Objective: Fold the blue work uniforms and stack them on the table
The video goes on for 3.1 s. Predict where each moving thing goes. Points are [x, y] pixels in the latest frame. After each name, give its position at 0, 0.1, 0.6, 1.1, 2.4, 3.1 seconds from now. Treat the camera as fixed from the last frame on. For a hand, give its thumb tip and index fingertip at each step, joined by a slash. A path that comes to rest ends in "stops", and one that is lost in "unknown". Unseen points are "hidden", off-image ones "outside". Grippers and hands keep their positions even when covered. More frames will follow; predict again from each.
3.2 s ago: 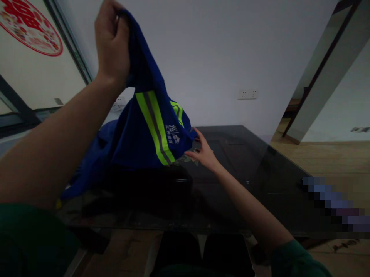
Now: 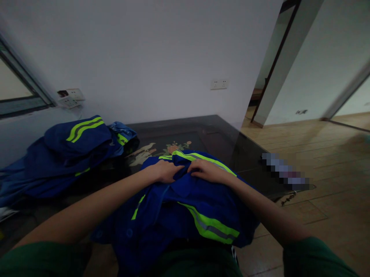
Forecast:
blue work shirt with reflective stripes: [182, 204] [182, 204] [183, 206] [180, 199] [176, 211] [186, 214]
left hand: [177, 180]/[184, 168] [178, 179]/[182, 169] [180, 174]/[179, 172] [145, 146]/[149, 143] [142, 167]/[152, 157] [146, 205]/[154, 198]
right hand: [192, 175]/[188, 175] [192, 175]/[188, 174] [190, 185]/[182, 179] [206, 159]/[203, 161] [223, 208]/[217, 211] [220, 207]/[219, 207]

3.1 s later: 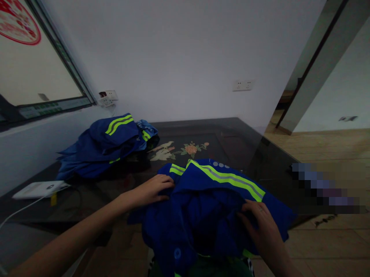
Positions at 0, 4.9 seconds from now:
blue work shirt with reflective stripes: [205, 212] [177, 132]
right hand: [241, 211]/[241, 211] [265, 37]/[266, 50]

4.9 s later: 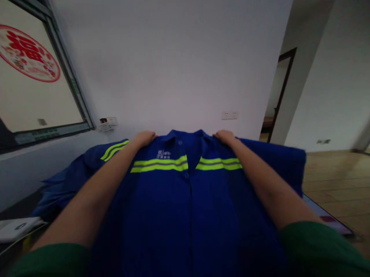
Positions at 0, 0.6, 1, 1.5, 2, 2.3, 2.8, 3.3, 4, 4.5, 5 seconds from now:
blue work shirt with reflective stripes: [190, 200] [189, 221] [190, 227] [191, 223] [189, 225] [190, 225] [187, 226] [187, 230] [186, 217] [186, 208] [186, 208]
right hand: [213, 134]/[218, 137] [192, 172]/[187, 171] [191, 177]/[186, 177] [196, 162]/[194, 161] [187, 173]/[186, 171] [188, 173]/[186, 171] [184, 176]/[183, 175] [201, 179]/[201, 171] [204, 174]/[206, 168] stops

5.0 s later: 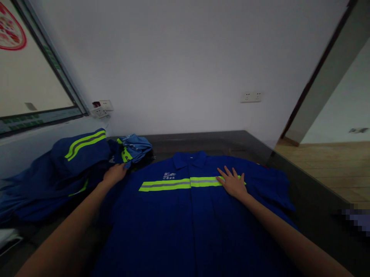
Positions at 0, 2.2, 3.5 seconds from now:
blue work shirt with reflective stripes: [194, 214] [198, 248] [197, 230]
left hand: [133, 168]/[133, 164] outside outside
right hand: [217, 177]/[218, 168] outside outside

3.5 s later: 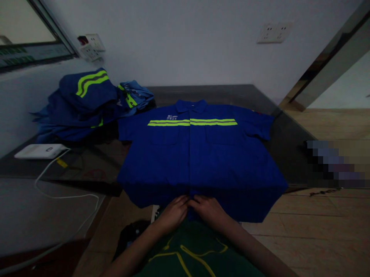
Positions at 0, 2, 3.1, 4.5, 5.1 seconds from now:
blue work shirt with reflective stripes: [194, 158] [214, 156] [211, 152] [208, 145] [203, 145]
left hand: [187, 209]/[193, 205] [172, 203]/[179, 190] [153, 177]/[156, 180] [167, 99]/[170, 93] [157, 200]/[161, 194]

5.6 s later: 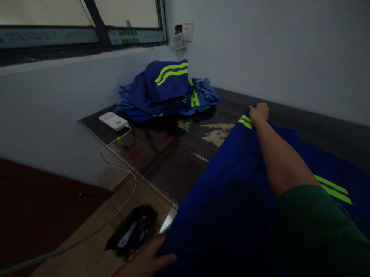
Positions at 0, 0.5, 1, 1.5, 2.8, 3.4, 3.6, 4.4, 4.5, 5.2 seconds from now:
blue work shirt with reflective stripes: [254, 192] [262, 197] [286, 227] [292, 240] [281, 217] [291, 227] [291, 227] [269, 195] [271, 191] [282, 188]
left hand: [178, 255]/[185, 242] [168, 239]/[169, 235] [203, 248]/[214, 240] outside [168, 268]/[170, 262] [218, 235]/[238, 220] [225, 250]/[245, 229] [243, 114]/[245, 114] [245, 117]/[244, 119] [238, 111]/[240, 112]

